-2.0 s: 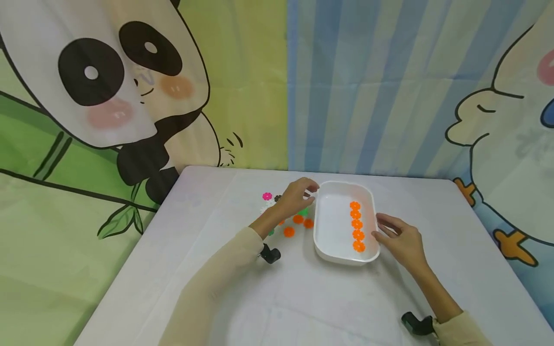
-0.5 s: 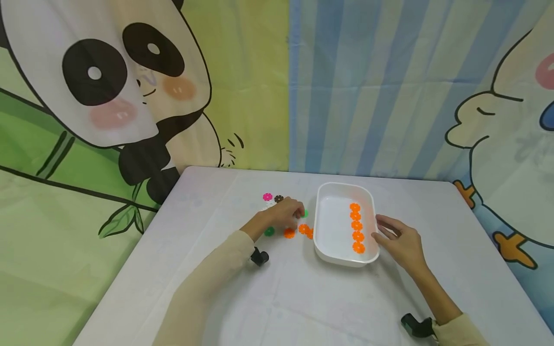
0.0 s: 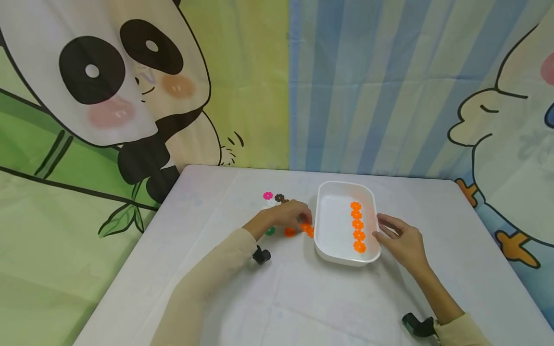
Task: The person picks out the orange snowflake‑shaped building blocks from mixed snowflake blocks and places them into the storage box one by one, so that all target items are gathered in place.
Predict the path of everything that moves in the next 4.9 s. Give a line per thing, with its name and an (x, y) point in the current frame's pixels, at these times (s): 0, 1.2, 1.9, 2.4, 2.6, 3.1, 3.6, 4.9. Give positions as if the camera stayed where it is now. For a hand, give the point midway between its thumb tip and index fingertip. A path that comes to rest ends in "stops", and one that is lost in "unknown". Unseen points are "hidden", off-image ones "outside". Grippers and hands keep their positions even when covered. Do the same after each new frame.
orange snowflake block: (306, 227) (306, 226) (310, 194) (333, 193) (338, 194) (345, 200) stops
left hand: (305, 228) (306, 229) (308, 195) (332, 194) (338, 195) (345, 201) (344, 204) (325, 186)

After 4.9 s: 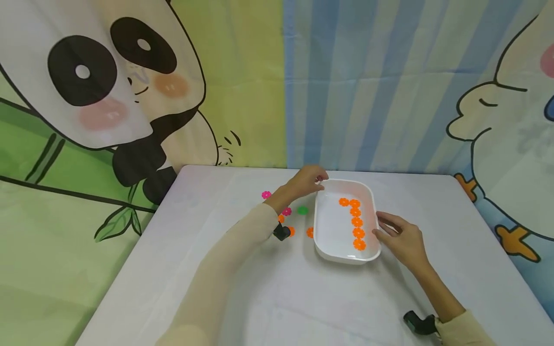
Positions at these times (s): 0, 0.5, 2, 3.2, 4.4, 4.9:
orange snowflake block: (310, 232) (310, 232) (306, 227) (315, 199) (351, 214) (352, 212)
left hand: (324, 185) (311, 217) (306, 229) (315, 200) (348, 213) (350, 214)

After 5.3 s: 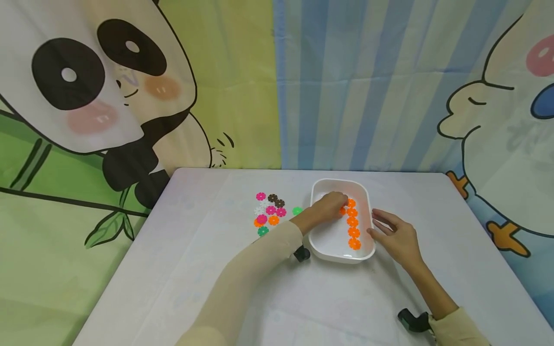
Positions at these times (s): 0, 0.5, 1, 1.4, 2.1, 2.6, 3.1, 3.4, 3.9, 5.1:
orange snowflake block: (274, 220) (274, 220) (274, 220) (274, 220) (273, 220) (273, 220) (274, 219) (273, 219) (281, 213) (335, 208)
left hand: (343, 210) (344, 207) (324, 190) (295, 195) (275, 222) (273, 222) (275, 222) (274, 221) (280, 215) (334, 210)

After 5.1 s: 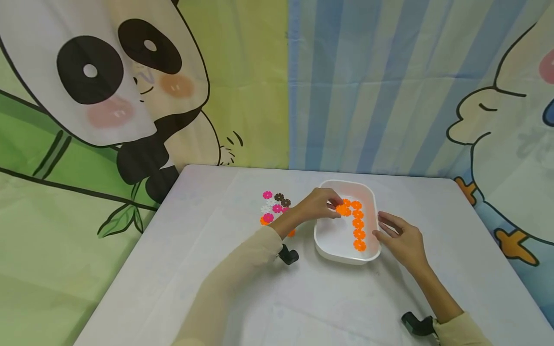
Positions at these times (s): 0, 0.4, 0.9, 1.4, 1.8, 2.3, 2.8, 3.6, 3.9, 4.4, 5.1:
orange snowflake block: (341, 209) (347, 216) (345, 220) stops
orange snowflake block: (292, 233) (292, 233) (292, 233) (292, 233) (292, 233) (292, 233) (290, 231) (288, 231) (288, 231) (298, 221) (328, 216)
left hand: (340, 211) (346, 217) (344, 222) (344, 223) (345, 217) (304, 215) (290, 232) (287, 234) (287, 233) (297, 224) (328, 219)

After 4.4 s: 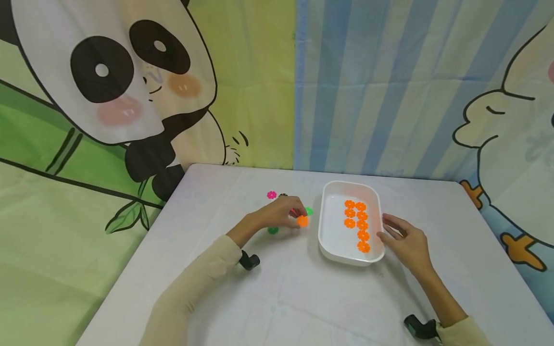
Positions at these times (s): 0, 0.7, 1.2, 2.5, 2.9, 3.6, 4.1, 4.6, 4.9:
orange snowflake block: (302, 221) (333, 216) (349, 227) (351, 233) stops
left hand: (302, 224) (332, 219) (348, 230) (349, 233) (333, 212) (266, 220) stops

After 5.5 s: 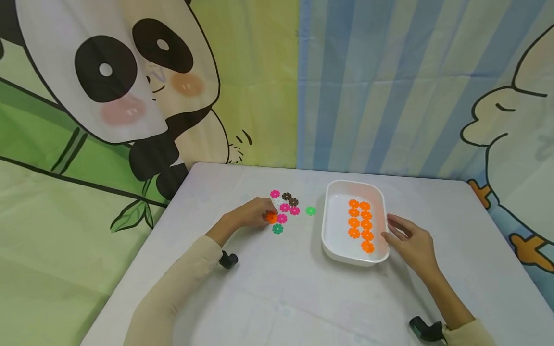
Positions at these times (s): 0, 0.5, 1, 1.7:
orange snowflake block: (272, 218) (277, 216) (286, 213) (330, 217)
left hand: (271, 220) (274, 219) (285, 217) (329, 219)

